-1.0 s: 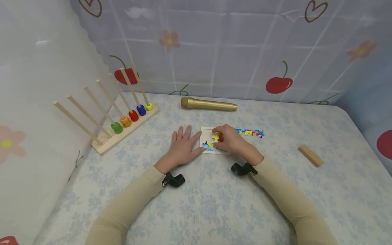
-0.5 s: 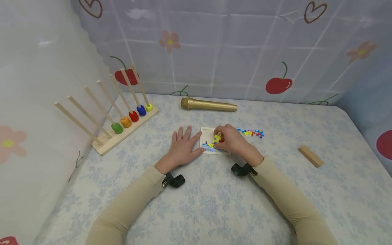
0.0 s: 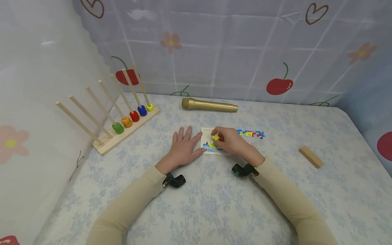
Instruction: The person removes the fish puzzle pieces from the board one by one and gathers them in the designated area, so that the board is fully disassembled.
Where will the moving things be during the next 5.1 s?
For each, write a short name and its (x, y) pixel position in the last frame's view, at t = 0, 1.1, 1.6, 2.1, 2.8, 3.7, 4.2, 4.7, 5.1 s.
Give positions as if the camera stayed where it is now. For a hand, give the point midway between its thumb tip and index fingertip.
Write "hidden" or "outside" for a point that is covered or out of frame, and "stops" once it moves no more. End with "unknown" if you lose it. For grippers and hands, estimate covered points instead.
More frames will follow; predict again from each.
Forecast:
yellow center fish puzzle piece: (216, 137) (251, 134) (250, 138) (249, 138) (249, 139) (249, 140) (248, 140) hidden hidden
right hand: (214, 140) (254, 134) (254, 138) (253, 137) (252, 139) (253, 140) (253, 140) (247, 139) (226, 140)

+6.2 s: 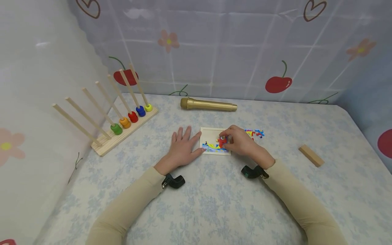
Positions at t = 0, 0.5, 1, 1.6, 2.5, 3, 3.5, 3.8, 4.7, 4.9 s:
red fish tail puzzle piece: (223, 140) (223, 141) (224, 140) (234, 133) (260, 137) stops
right hand: (223, 142) (224, 142) (225, 140) (236, 133) (261, 139) (260, 139) (264, 140) stops

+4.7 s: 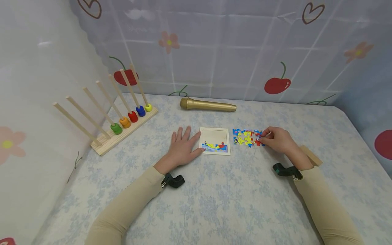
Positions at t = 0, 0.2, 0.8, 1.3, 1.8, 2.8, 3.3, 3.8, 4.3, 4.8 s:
blue and yellow corner puzzle piece: (206, 147) (206, 147) (206, 147) (206, 147) (206, 147) (206, 145) (206, 144) (208, 143) (210, 142) (235, 144)
right hand: (263, 139) (263, 139) (257, 136) (220, 139) (206, 145) (206, 146) (206, 146) (208, 144) (211, 143) (235, 144)

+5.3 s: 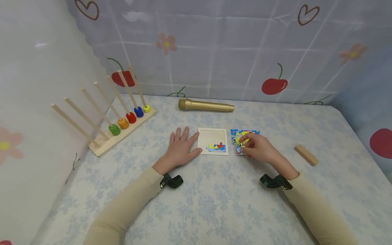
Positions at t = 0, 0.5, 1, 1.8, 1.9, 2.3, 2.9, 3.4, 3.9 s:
right hand: (242, 148) (240, 148) (240, 149) (239, 149) (239, 149) (239, 148) (239, 148) (225, 142) (213, 146)

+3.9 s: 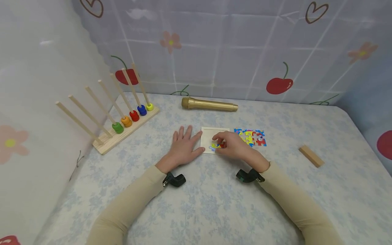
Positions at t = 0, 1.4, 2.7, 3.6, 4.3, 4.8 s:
yellow and blue fish belly puzzle piece: (214, 146) (216, 146) (230, 138) (252, 148) stops
right hand: (216, 146) (216, 148) (232, 138) (253, 149) (255, 149) (256, 150)

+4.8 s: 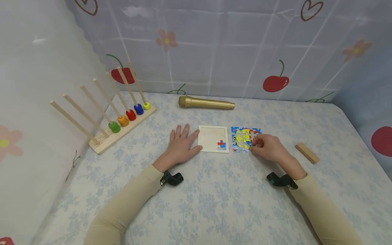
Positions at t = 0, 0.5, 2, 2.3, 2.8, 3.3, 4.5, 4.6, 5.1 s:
blue and red corner puzzle piece: (222, 145) (222, 145) (222, 145) (222, 144) (222, 144) (222, 144) (229, 138) (230, 138) (255, 138)
right hand: (253, 148) (254, 149) (224, 143) (221, 146) (220, 147) (221, 147) (227, 140) (230, 139) (253, 136)

